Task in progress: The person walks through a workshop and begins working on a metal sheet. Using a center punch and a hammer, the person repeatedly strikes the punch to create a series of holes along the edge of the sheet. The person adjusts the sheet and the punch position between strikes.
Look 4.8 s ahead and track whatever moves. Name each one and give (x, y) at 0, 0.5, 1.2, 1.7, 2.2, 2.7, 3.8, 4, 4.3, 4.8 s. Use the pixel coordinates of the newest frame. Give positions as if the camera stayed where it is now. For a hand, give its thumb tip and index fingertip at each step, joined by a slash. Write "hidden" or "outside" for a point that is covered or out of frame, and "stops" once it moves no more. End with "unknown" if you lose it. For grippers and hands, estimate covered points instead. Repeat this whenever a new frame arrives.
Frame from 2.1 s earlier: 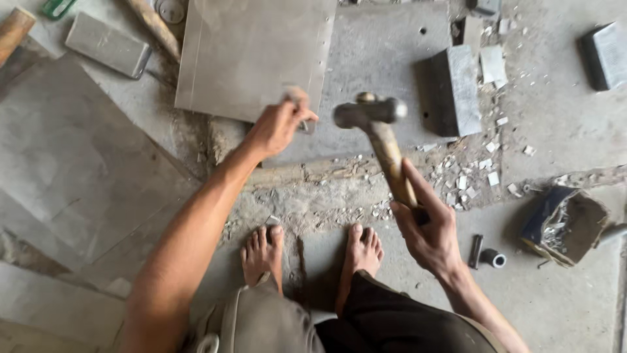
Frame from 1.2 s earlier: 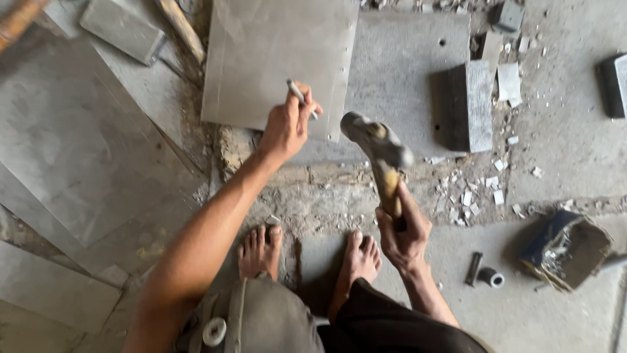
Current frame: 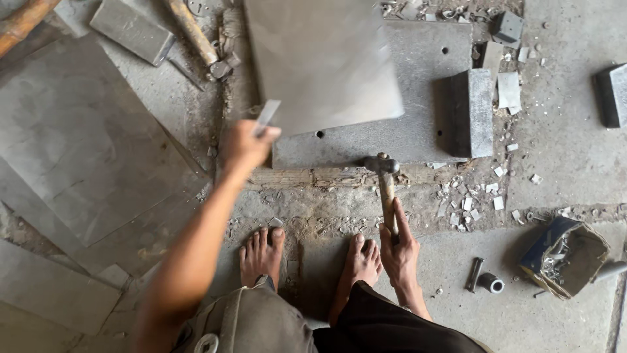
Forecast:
notched square metal sheet: (323, 59) (339, 60) (340, 61) (340, 61) (340, 61) (340, 61) (340, 61) (341, 60) (340, 56) (349, 31)
ball-peen hammer with wooden handle: (387, 196) (387, 198) (393, 203) (427, 181) (392, 168) (429, 198) (366, 179) (395, 216) (404, 227) (404, 227)
long steel center punch: (265, 118) (308, 124) (274, 121) (342, 137) (332, 133) (366, 150) (310, 107) (299, 65) (284, 81) (273, 61)
left hand: (275, 129)/(269, 135) (311, 136)/(301, 142) (273, 119)/(254, 105) (337, 138)/(346, 135) (327, 131)/(330, 139) (354, 152)/(363, 147) (316, 105)/(316, 101) (290, 82)/(294, 69) (283, 88)/(277, 53) (274, 70)/(259, 51)
right hand: (384, 228)/(400, 202) (384, 228)/(400, 202) (393, 230)/(407, 199) (427, 230)/(435, 201) (410, 228)/(420, 187) (421, 242)/(442, 212) (368, 211)/(378, 182) (390, 238)/(406, 212) (342, 180)/(358, 146) (366, 135)/(379, 107)

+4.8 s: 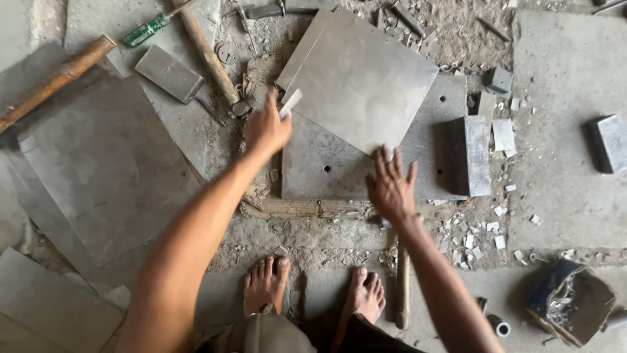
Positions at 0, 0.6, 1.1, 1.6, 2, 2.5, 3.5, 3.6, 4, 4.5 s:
notched square metal sheet: (357, 83) (314, 109) (335, 97) (335, 102) (338, 116) stops
ball-peen hammer with wooden handle: (403, 267) (403, 267) (398, 246) (403, 250) (404, 257) (403, 261) (395, 200) (398, 212) (420, 241) (360, 200)
long steel center punch: (289, 105) (265, 174) (283, 134) (281, 137) (282, 147) (289, 151) (339, 163) (339, 169) (325, 156) (306, 139)
left hand: (290, 112)/(277, 96) (275, 178)/(267, 187) (299, 148)/(286, 149) (295, 149)/(281, 153) (283, 145)/(275, 132) (292, 151)/(282, 138) (337, 168)/(348, 161) (332, 167)/(340, 164) (354, 194)/(354, 195) (315, 142)/(315, 140)
right hand: (370, 173)/(383, 148) (386, 151)/(404, 128) (382, 231)/(391, 214) (391, 253)/(400, 237) (400, 281)/(418, 262) (398, 279)/(396, 257) (416, 257)/(421, 243) (409, 259)/(418, 222) (412, 273)/(428, 242) (366, 231)/(378, 207)

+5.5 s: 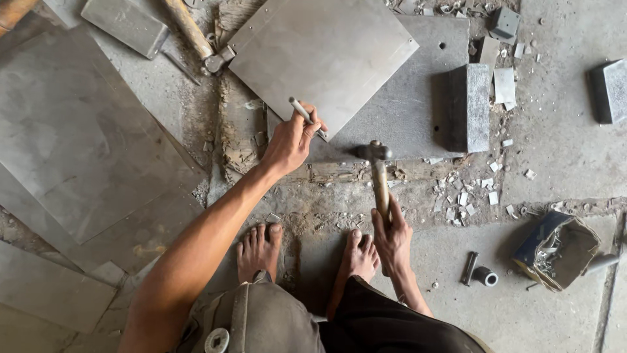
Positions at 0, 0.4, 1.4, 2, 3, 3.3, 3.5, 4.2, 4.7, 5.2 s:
ball-peen hammer with wooden handle: (380, 186) (383, 190) (383, 191) (392, 201) (388, 181) (411, 194) (429, 198) (364, 179) (389, 192) (359, 170)
long steel center punch: (308, 118) (316, 121) (284, 137) (296, 114) (328, 133) (314, 140) (365, 140) (303, 106) (318, 120) (304, 112)
left hand: (314, 121)/(315, 116) (312, 113)/(315, 119) (291, 136)/(291, 136) (305, 115)/(306, 116) (322, 128)/(332, 124) (315, 140)/(320, 136) (353, 137)/(349, 137) (312, 111)/(308, 104) (322, 125)/(324, 125) (311, 114)/(309, 111)
right hand: (377, 210)/(388, 193) (380, 214)/(392, 198) (379, 215)/(393, 198) (392, 232)/(403, 208) (402, 222)/(412, 186) (408, 229)/(420, 198) (419, 235)/(434, 205) (366, 204)/(376, 182) (385, 216)/(396, 202) (364, 197)/(374, 177)

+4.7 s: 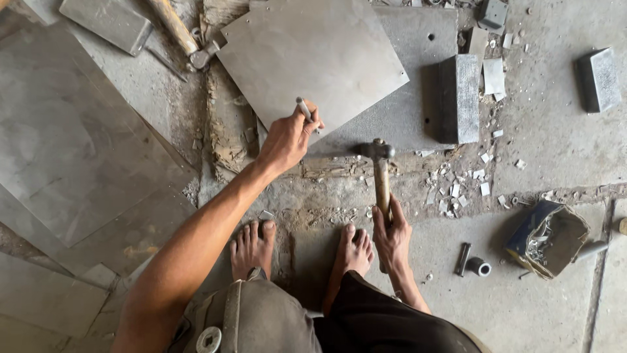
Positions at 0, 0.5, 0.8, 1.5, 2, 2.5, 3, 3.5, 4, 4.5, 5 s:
notched square metal sheet: (312, 65) (312, 65) (312, 65) (301, 53) (291, 66) stops
ball-peen hammer with wooden handle: (381, 186) (351, 164) (345, 160) (377, 179) (378, 179) (379, 189) (555, 256) (422, 173) (406, 193) (346, 160) (354, 169)
long steel center punch: (308, 115) (293, 106) (275, 93) (235, 88) (230, 103) (258, 111) (339, 123) (326, 127) (308, 116) (289, 104) (286, 110)
left hand: (312, 120)/(314, 120) (300, 109)/(298, 106) (287, 105)/(284, 101) (245, 96)/(237, 107) (237, 114)/(231, 123) (258, 108)/(234, 91) (323, 120)/(335, 115) (320, 126)/(327, 124) (332, 156)/(337, 150) (296, 106)/(294, 105) (290, 105)/(290, 104)
right hand: (377, 210)/(388, 196) (356, 192)/(365, 171) (352, 188)/(360, 171) (373, 202)/(383, 189) (373, 202)/(384, 189) (376, 209)/(387, 191) (440, 227)/(447, 217) (402, 221)/(414, 190) (401, 228)/(411, 203) (352, 193)/(363, 172) (353, 193)/(365, 169)

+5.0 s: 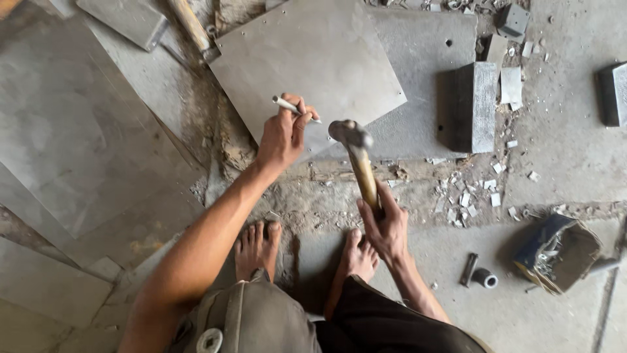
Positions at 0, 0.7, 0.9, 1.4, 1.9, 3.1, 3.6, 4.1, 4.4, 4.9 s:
notched square metal sheet: (307, 76) (308, 77) (304, 75) (286, 70) (285, 76) stops
ball-peen hammer with wooden handle: (362, 172) (382, 176) (387, 184) (387, 186) (385, 186) (425, 177) (403, 170) (435, 195) (349, 167) (351, 172)
long steel center punch: (296, 109) (241, 127) (241, 119) (207, 110) (192, 120) (339, 126) (328, 101) (354, 120) (293, 109) (278, 112)
left hand: (300, 104)/(300, 103) (260, 134)/(255, 132) (253, 122)/(247, 128) (229, 116)/(223, 113) (210, 108)/(205, 97) (331, 123)/(346, 122) (325, 110)/(330, 108) (341, 124)/(346, 122) (295, 108)/(297, 109) (291, 105)/(290, 106)
right hand: (360, 196)/(373, 172) (375, 199)/(383, 189) (378, 206)/(388, 195) (377, 207)/(387, 195) (378, 208)/(388, 195) (426, 234)/(435, 200) (404, 221)/(414, 188) (417, 235)/(428, 211) (357, 201)/(367, 179) (352, 195)/(363, 175)

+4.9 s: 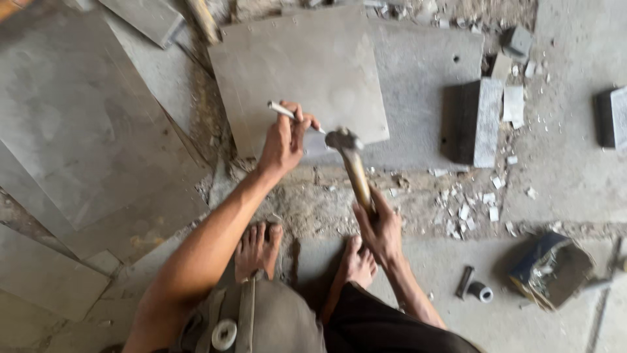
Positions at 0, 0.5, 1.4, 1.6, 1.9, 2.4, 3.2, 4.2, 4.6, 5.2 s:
notched square metal sheet: (299, 86) (299, 86) (372, 83) stops
ball-peen hammer with wooden handle: (358, 178) (353, 175) (401, 233) (404, 233) (399, 232) (405, 230) (392, 236) (419, 207) (395, 209) (394, 168)
long steel center punch: (295, 117) (296, 112) (342, 137) (334, 147) (321, 163) (300, 191) stops
short steel punch: hidden hidden hidden hidden (244, 166) (255, 141) (279, 93) (351, 152) (285, 79) (287, 74)
left hand: (304, 110)/(303, 111) (302, 115)/(301, 111) (335, 147)/(317, 150) (322, 179)/(316, 179) (296, 206)/(307, 190) (279, 166)/(283, 164) (287, 103)/(291, 102) (354, 154)/(352, 151) (295, 80)/(296, 79) (292, 70)/(296, 73)
right hand: (358, 201)/(369, 182) (357, 206)/(365, 192) (398, 257)/(407, 253) (397, 255)/(409, 247) (395, 247)/(408, 241) (397, 246)/(412, 237) (385, 246)/(385, 230) (404, 227)/(425, 202) (387, 229)/(406, 201) (387, 198)/(405, 168)

